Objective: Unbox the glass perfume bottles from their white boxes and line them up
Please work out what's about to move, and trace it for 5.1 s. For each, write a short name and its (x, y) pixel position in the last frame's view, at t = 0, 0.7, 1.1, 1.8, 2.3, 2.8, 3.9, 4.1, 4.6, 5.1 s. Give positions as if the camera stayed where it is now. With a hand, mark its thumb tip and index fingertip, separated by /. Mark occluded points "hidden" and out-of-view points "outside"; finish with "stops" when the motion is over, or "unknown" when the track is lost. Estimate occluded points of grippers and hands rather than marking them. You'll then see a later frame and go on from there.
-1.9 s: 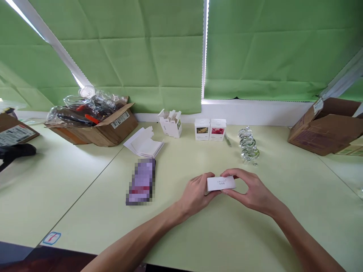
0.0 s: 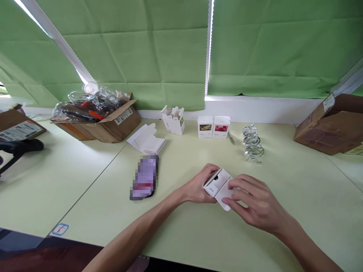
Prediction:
white perfume box with green picture: (218, 185) (219, 184) (216, 179) (215, 168) (212, 154) (211, 153) (212, 156) (212, 154) (214, 157) (216, 159)
glass perfume bottle: hidden hidden hidden hidden hidden hidden hidden (216, 151) (219, 156) (222, 160)
left hand: (219, 203)/(221, 174) (220, 199)/(223, 172) (220, 186)/(224, 166) (217, 172)/(217, 158) (213, 158)/(214, 147) (212, 157)/(212, 147) (213, 158)/(212, 148) (213, 158)/(212, 147) (214, 159)/(214, 151) (211, 161)/(213, 154)
right hand: (226, 197)/(234, 202) (235, 174)/(228, 165) (227, 178)/(217, 170) (224, 171)/(217, 163) (220, 155)/(215, 148) (217, 153)/(214, 147) (217, 156)/(216, 154) (215, 157)/(217, 159) (219, 156)/(221, 160) (221, 156)/(222, 163)

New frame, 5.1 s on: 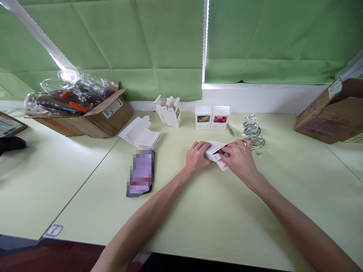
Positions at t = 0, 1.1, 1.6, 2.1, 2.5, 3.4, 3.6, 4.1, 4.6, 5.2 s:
white perfume box with green picture: (215, 152) (215, 151) (214, 150) (214, 148) (209, 145) (204, 135) (197, 137) stops
glass perfume bottle: (222, 153) (223, 153) (224, 151) (222, 146) (221, 142) (227, 135) (223, 141) (218, 155) (218, 158) (218, 162)
small silver bottle cap: hidden hidden (227, 151) (231, 146) (237, 140) (247, 134) (238, 138) (228, 150) stops
left hand: (210, 154)/(212, 147) (210, 156)/(212, 146) (209, 153)/(211, 145) (208, 151)/(209, 143) (208, 150)/(207, 141) (202, 140)/(200, 129) (198, 135)/(191, 124) (212, 150)/(207, 137) (218, 163)/(219, 154) (222, 167)/(220, 167)

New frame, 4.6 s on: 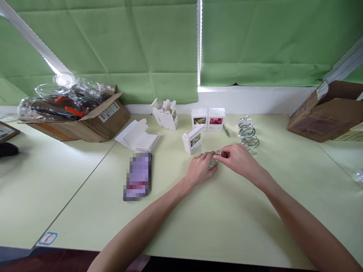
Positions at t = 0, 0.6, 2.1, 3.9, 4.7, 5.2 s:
glass perfume bottle: (214, 159) (215, 162) (214, 164) (217, 162) (233, 154) (247, 153)
small silver bottle cap: (223, 154) (223, 154) hidden (235, 164) (252, 170) (257, 172)
left hand: (214, 164)/(215, 155) (218, 167)/(216, 167) (219, 168)/(215, 169) (220, 168)/(219, 162) (236, 159)/(233, 152) (249, 159)/(249, 151)
right hand: (219, 157)/(229, 162) (218, 154)/(220, 159) (217, 157)/(221, 165) (241, 164)/(240, 170) (268, 174)/(259, 179) (272, 170)/(271, 176)

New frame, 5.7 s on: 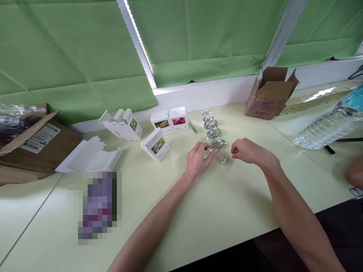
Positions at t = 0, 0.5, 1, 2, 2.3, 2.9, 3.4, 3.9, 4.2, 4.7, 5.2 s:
white perfume box with green picture: (157, 146) (157, 146) (157, 146) (157, 146) (157, 146) (157, 146) (156, 147) (174, 157) (173, 158) (173, 159) (168, 156)
small silver bottle cap: (224, 160) (218, 154) (219, 152) (220, 150) (220, 151) hidden hidden hidden hidden hidden hidden
left hand: (217, 151)/(211, 149) (217, 159)/(217, 156) (216, 157)/(216, 153) (215, 155)/(216, 150) (215, 155)/(215, 149) (181, 133)/(183, 134) (160, 155)/(144, 141) (157, 165)/(161, 155) (158, 165)/(164, 157) (159, 165)/(166, 157) (155, 163)/(160, 153)
right hand: (236, 157)/(235, 157) (230, 156)/(227, 160) (228, 155)/(224, 161) (228, 151)/(223, 156) (229, 155)/(230, 162) (225, 154)/(237, 159) (212, 147)/(224, 155) (197, 158)/(190, 156) (189, 165)/(179, 164) (187, 166)/(177, 165) (190, 159)/(182, 160)

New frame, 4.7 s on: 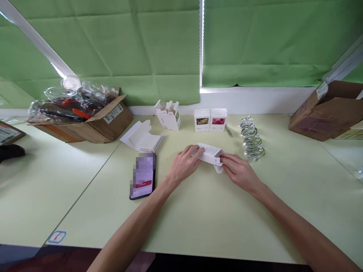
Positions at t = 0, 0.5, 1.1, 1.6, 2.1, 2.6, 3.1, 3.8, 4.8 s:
white perfume box with green picture: (209, 154) (204, 150) (185, 137) stops
white cardboard insert: (216, 156) (217, 152) (230, 143) (228, 158) (222, 162) (216, 158) (157, 125) (144, 135) (143, 138)
left hand: (198, 156)/(204, 151) (193, 153)/(198, 146) (186, 147)/(180, 140) (218, 174)/(211, 143) (217, 164)/(215, 153) (201, 153)/(204, 154) (140, 125)/(143, 128) (132, 128)/(132, 125) (188, 151)/(180, 142)
right hand: (225, 164)/(216, 161) (231, 158)/(221, 158) (248, 151)/(247, 156) (239, 156)/(238, 161) (243, 154)/(237, 167) (239, 161)/(234, 162) (238, 164)/(233, 161) (238, 164)/(231, 160) (238, 166)/(230, 164)

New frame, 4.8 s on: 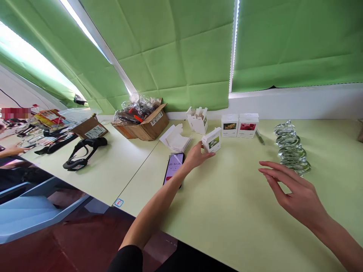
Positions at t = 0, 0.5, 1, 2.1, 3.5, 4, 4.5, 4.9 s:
white perfume box with green picture: (212, 141) (204, 125) hidden (206, 122) stops
white perfume box with yellow picture: (230, 125) (230, 125) (230, 125) (234, 141) (246, 187) stops
left hand: (213, 154)/(206, 145) (211, 134)/(204, 135) unknown
right hand: (268, 176)/(258, 172) (269, 178)/(257, 175) (271, 179)/(257, 175) (271, 179)/(258, 176) (252, 194)/(247, 182) (254, 193)/(246, 183) (254, 195)/(247, 186) (254, 195)/(249, 185)

